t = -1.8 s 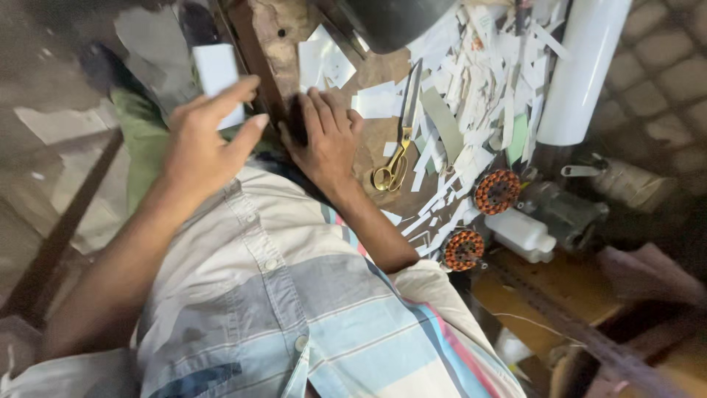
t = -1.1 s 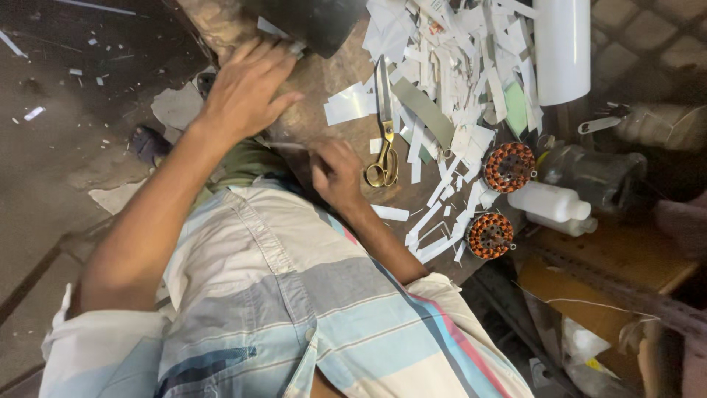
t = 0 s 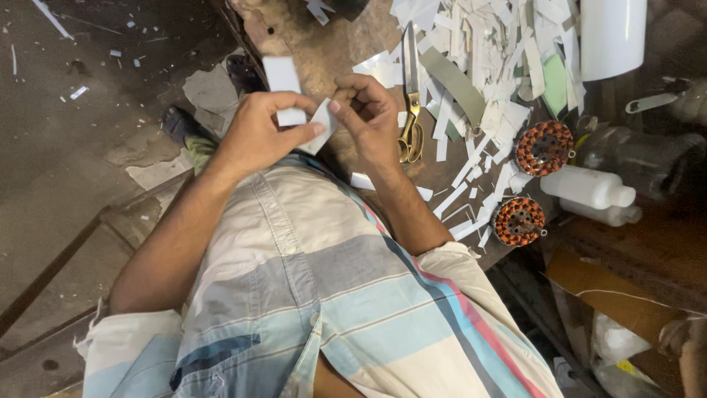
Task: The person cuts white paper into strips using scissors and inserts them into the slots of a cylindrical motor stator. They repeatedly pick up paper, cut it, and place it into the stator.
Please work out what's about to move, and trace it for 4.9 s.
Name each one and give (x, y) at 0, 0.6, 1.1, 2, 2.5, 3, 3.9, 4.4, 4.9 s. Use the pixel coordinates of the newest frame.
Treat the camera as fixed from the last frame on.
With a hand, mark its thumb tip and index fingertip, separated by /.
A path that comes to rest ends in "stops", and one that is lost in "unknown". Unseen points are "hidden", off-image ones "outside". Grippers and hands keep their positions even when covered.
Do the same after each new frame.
stack of white paper strips: (284, 88) (301, 101) (279, 105) (307, 104) (300, 93) (285, 72) (358, 144) (333, 104) (301, 54)
white insulation paper piece: (320, 127) (315, 161) (304, 164) (324, 164) (326, 140) hidden hidden hidden hidden
left hand: (317, 127)/(312, 115) (319, 145)/(320, 138) (306, 154)/(311, 149) (335, 151)/(335, 147) (321, 140)/(326, 132) (301, 130)/(306, 117) (321, 181)/(324, 178) (331, 177)/(336, 175) (349, 134)/(357, 129)
right hand: (332, 104)/(338, 84) (340, 142)/(333, 139) (325, 153)/(324, 155) (348, 150)/(343, 148) (342, 135)/(343, 133) (336, 141)/(336, 133) (374, 263)/(383, 258) (389, 259)/(394, 257) unknown

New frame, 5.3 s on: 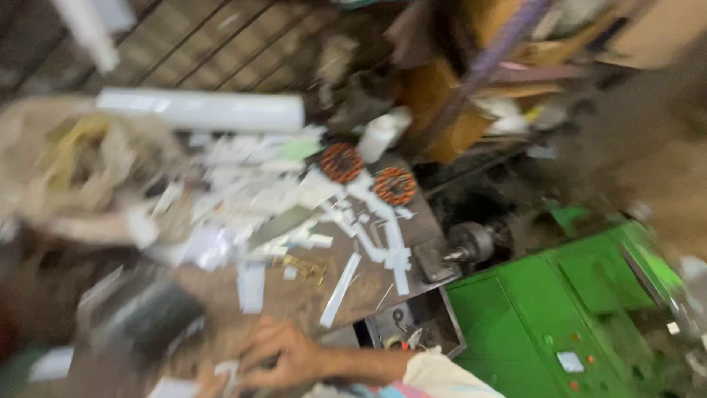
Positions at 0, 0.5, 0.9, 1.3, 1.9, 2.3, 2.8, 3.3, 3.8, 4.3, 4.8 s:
dark cylindrical motor stator: (144, 321) (144, 321) (144, 321) (134, 334) (129, 346) (136, 347) (160, 309) (156, 304) (137, 319) (130, 327) (155, 332)
stack of white paper strips: (173, 389) outside outside outside outside outside (106, 378) (112, 365) (124, 358) (129, 348) outside
white insulation paper piece: hidden (236, 362) (203, 297) hidden hidden hidden hidden hidden hidden hidden hidden
left hand: (241, 371)/(235, 363) (232, 368)/(223, 367) outside (135, 379)/outside (137, 391)/outside (149, 390)/outside (188, 338)/(107, 348) (186, 327)/(107, 340) (193, 322)/(108, 340) (192, 320)/(108, 340) outside
right hand: (246, 380)/(244, 371) (243, 363)/(239, 358) (212, 295)/(209, 291) (183, 319)/(175, 315) (175, 327)/(172, 321) (201, 318)/(197, 311) (233, 289)/(208, 272) (225, 269)/(212, 255) (217, 267)/(208, 249) (216, 265)/(212, 243) (227, 351)/(196, 336)

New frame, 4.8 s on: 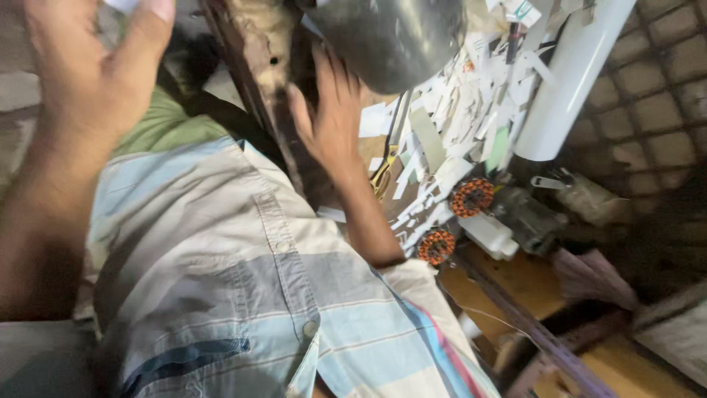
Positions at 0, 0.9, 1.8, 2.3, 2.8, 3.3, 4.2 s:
stack of white paper strips: (124, 4) (226, 71) (320, 156) (315, 186) (308, 165) (311, 175) (324, 162)
white insulation paper piece: hidden (292, 121) (327, 195) (333, 228) (313, 232) (324, 231) (347, 216)
left hand: (180, 43)/(167, 5) (264, 121)/(263, 103) (331, 203)/(332, 196) (332, 226)/(336, 224) (320, 226)/(320, 215) (313, 218)/(324, 215) (326, 206)/(335, 202)
right hand: (295, 94)/(320, 54) (307, 122)/(316, 101) (331, 189)/(330, 181) (340, 221)/(340, 217) (323, 221)/(325, 215) (331, 222)/(339, 216) (351, 214)/(362, 212)

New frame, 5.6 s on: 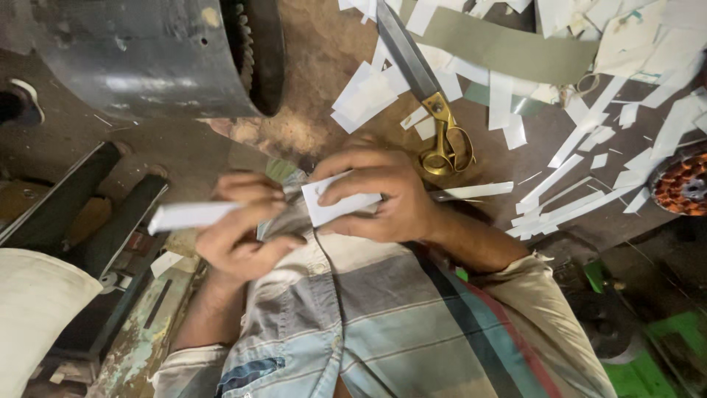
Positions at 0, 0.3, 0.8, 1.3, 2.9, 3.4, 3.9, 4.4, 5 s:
dark cylindrical motor stator: (160, 57) (160, 57) (160, 57) (160, 57) (178, 59) (188, 65) (230, 72) outside outside
stack of white paper strips: (193, 216) (226, 235) (197, 241) (154, 225) (130, 145) (115, 141) (83, 135) (168, 27) outside
white insulation paper piece: (337, 199) (318, 201) (309, 207) (299, 194) hidden hidden hidden hidden hidden
left hand: (304, 232)/(290, 211) (316, 230)/(304, 223) (290, 208)/(277, 216) (240, 197)/(240, 207) (260, 137)/(148, 61) (266, 129)/(136, 53) (205, 132)/(103, 102) (273, 95)/outside (286, 106)/outside
right hand: (329, 237)/(327, 208) (316, 225)/(317, 211) (299, 228)/(302, 208) (317, 224)/(315, 193) unknown

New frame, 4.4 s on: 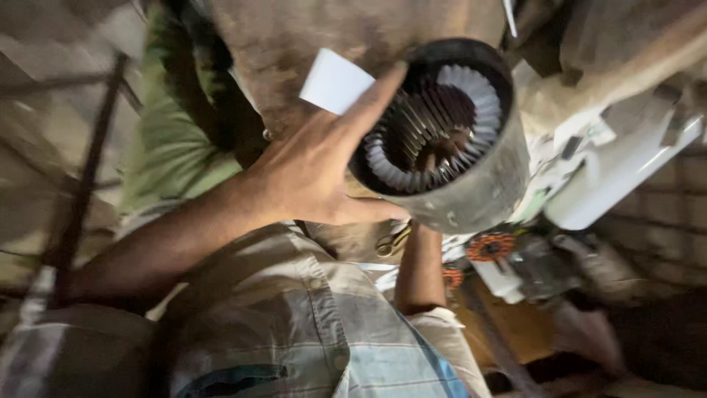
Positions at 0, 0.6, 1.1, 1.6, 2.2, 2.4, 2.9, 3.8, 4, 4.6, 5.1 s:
dark cylindrical motor stator: (440, 135) (469, 149) (465, 145) (465, 145) (477, 147) (480, 151) (469, 149) (417, 196) stops
stack of white paper strips: (335, 83) (386, 105) (385, 101) (396, 121) (466, 36) (473, 38) (462, 36) (195, 138) (135, 161) (262, 221) (281, 211)
left hand: (408, 218)/(403, 55) (426, 238)/(422, 86) (433, 241)/(419, 74) (422, 244)/(426, 89) (432, 105)/(441, 65) (435, 102)/(448, 78) (439, 125)/(452, 77) unknown
right hand: (431, 140)/(437, 131) (452, 170)/(480, 154) (460, 181)/(491, 159) (459, 183)/(482, 160) (474, 167)/(475, 159) (477, 165)/(479, 161) (471, 167)/(480, 151) (436, 220)/(443, 211) (411, 217)/(416, 210) (318, 193)/(338, 175) (336, 177)/(358, 164)

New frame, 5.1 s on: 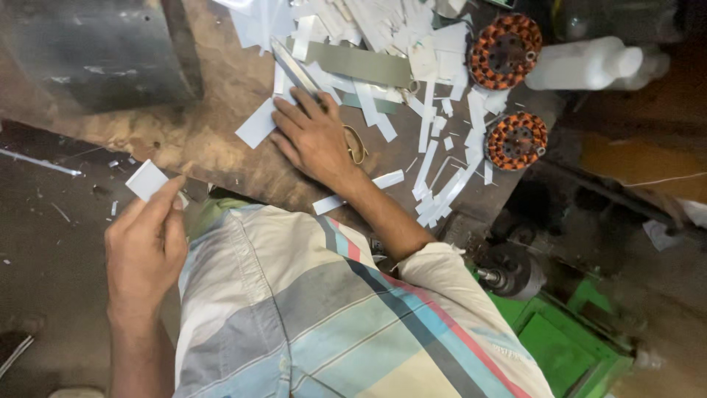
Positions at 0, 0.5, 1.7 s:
stack of white paper strips: (149, 182) (194, 186) hidden
white insulation paper piece: (257, 123) (257, 123) (243, 141)
left hand: (176, 205)/(182, 175) (200, 198)/(198, 167) (230, 154)/(240, 123)
right hand: (271, 143)/(273, 118) (271, 169)/(266, 129) (265, 184)/(259, 161)

